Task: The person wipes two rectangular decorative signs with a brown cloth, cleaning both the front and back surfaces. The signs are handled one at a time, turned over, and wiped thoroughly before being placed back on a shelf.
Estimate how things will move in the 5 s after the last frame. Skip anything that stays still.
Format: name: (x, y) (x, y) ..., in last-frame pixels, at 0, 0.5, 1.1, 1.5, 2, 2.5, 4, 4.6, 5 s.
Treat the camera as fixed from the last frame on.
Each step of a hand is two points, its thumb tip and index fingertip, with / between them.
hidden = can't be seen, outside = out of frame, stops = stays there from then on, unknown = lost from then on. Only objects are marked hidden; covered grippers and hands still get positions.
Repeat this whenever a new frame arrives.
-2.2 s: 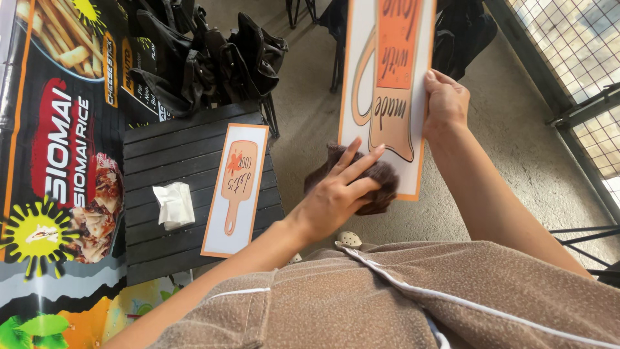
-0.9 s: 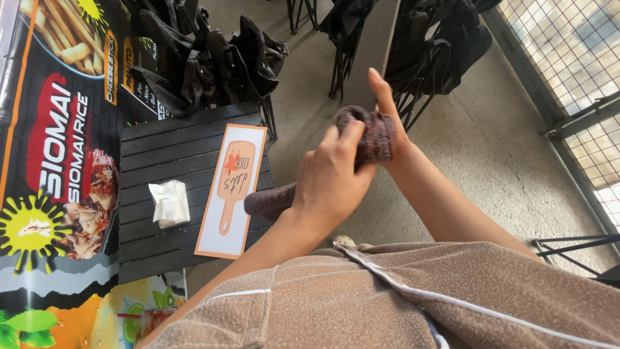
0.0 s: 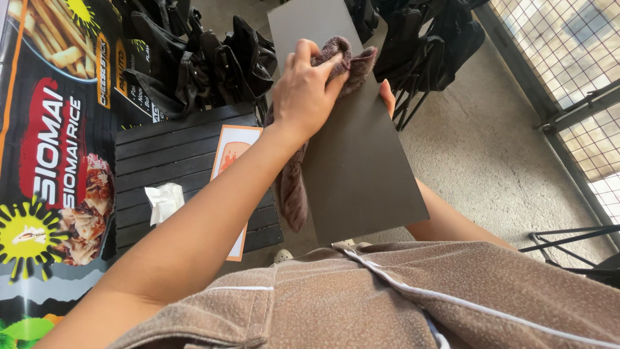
"made with love" sign: (344, 116) (374, 83) (380, 92) (417, 77) (359, 113) (314, 135) (309, 169) (329, 187) (341, 191)
brown cloth: (334, 73) (399, 194) (352, 159) (256, 197) (362, 116) (229, 100) (343, 138) (216, 158) (165, 151)
left hand: (349, 72)/(343, 52) (390, 215)/(403, 189) (363, 179)/(367, 152) (261, 168)/(256, 161) (349, 146)/(356, 108) (222, 56)/(212, 42) (354, 153)/(350, 127) (208, 118)/(203, 97) (141, 116)/(133, 120)
right hand: (407, 72)/(332, 77) (428, 61)/(339, 55) (431, 79)/(349, 75) (460, 65)/(403, 41) (417, 195)/(406, 175) (362, 110)/(346, 110) (357, 147)/(352, 150) (368, 159)/(362, 159) (377, 164)/(372, 166)

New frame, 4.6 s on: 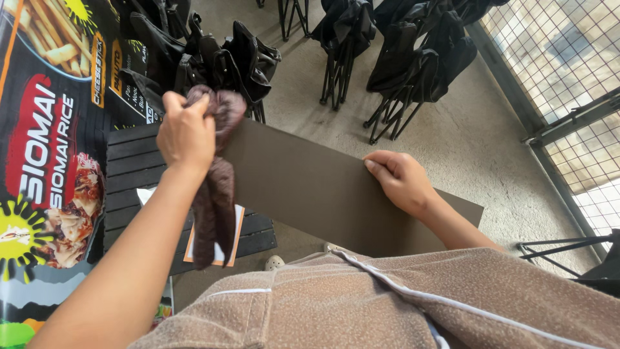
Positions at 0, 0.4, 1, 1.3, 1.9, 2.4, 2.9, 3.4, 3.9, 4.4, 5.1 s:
"made with love" sign: (329, 192) (341, 197) (332, 182) (327, 185) (333, 180) (340, 136) (320, 134) (319, 128) (318, 140) (306, 150) (415, 125)
brown cloth: (217, 160) (165, 152) (330, 161) (301, 139) (163, 204) (198, 95) (317, 91) (289, 71) (333, 110) (264, 50) (328, 197)
left hand: (211, 120)/(207, 98) (143, 115)/(134, 119) (363, 182)/(359, 138) (309, 145)/(302, 117) (127, 170)/(140, 171) (162, 67)/(161, 57) (338, 111)/(311, 59) (294, 97)/(271, 56) (335, 136)/(315, 94) (279, 48)/(249, 18) (331, 213)/(320, 195)
right hand: (369, 165)/(363, 165) (377, 171)/(371, 173) (369, 157)/(366, 162) (357, 156)/(353, 158) (371, 153)/(366, 155) (377, 106)/(369, 110) (364, 104)/(352, 109) (364, 104)/(354, 110) (357, 116)/(347, 121) (349, 120)/(340, 126) (437, 131)/(429, 136)

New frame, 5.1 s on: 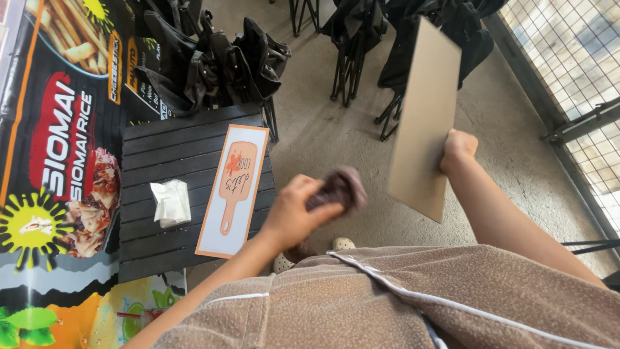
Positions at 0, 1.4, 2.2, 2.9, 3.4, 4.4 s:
"made with love" sign: (426, 121) (244, 170) (251, 144) (260, 106) (299, 124) (291, 148)
brown cloth: (334, 194) (269, 144) (342, 111) (371, 125) (175, 155) (280, 122)
left hand: (337, 210)/(326, 191) (294, 105)/(267, 104) (343, 127)/(327, 85) (369, 149)/(349, 112) (176, 146)/(158, 151) (289, 123)/(272, 86)
right hand: (449, 128)/(440, 133) (378, 133)/(328, 157) (380, 119)/(352, 120) (385, 110)/(359, 106) (427, 121)/(398, 118) (414, 140)/(381, 142)

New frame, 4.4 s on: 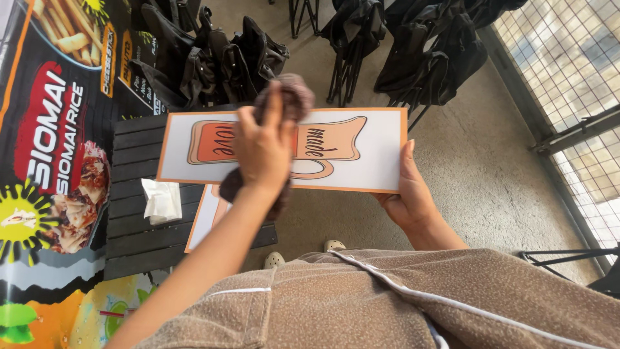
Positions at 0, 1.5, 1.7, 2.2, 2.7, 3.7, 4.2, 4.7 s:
"made with love" sign: (289, 148) (328, 153) (308, 191) (164, 348) outside hidden hidden hidden
brown cloth: (279, 121) (267, 223) (264, 269) outside outside hidden hidden hidden
left hand: (288, 122)/(273, 85) (264, 179)/(259, 173) (256, 224)/(244, 235) outside outside unknown
right hand: (412, 144)/(378, 145) (425, 79)/(388, 93) (380, 87)/(352, 107) (227, 252)/(207, 268) outside unknown

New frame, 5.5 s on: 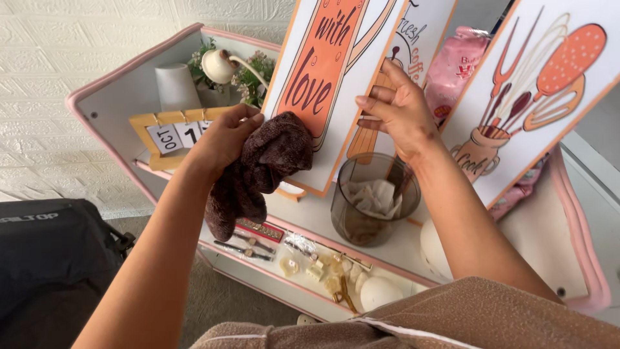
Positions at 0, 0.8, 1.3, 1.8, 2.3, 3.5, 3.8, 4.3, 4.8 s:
"made with love" sign: (334, 44) (335, 29) (323, 43) (301, 46) (302, 46) (316, 61) (313, 59) (306, 60) (306, 60)
brown cloth: (262, 170) (247, 135) (248, 119) (240, 123) (241, 127) (249, 161) (248, 164) (306, 177) (416, 242)
left hand: (262, 117)/(264, 124) (246, 96)/(257, 93) (248, 72)/(261, 76) (248, 73)/(259, 82) (250, 79)/(260, 90) (255, 115)/(261, 123) (260, 117)/(266, 130) (312, 128)/(330, 148) (427, 159)/(461, 219)
right hand: (361, 99)/(370, 64) (362, 55)/(370, 38) (344, 91)/(352, 77) (323, 95)/(330, 84) (329, 101)/(335, 88) (326, 117)/(332, 112) (330, 113)/(337, 109) (374, 139)/(359, 140) (509, 242)/(484, 231)

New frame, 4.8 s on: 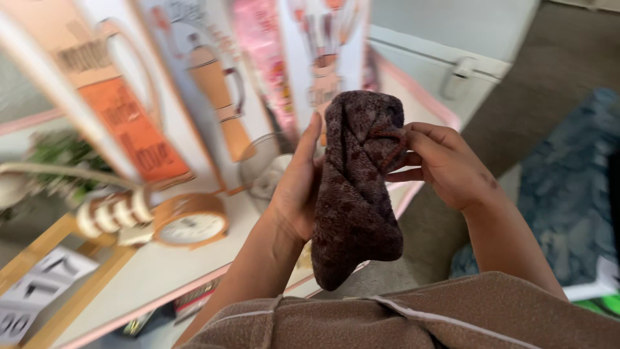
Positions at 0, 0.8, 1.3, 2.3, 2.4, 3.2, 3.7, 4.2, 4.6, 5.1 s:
brown cloth: (356, 184) outside outside outside hidden hidden hidden hidden hidden outside
left hand: (314, 117)/(373, 143) outside outside outside outside unknown
right hand: (406, 131)/(385, 136) outside outside unknown

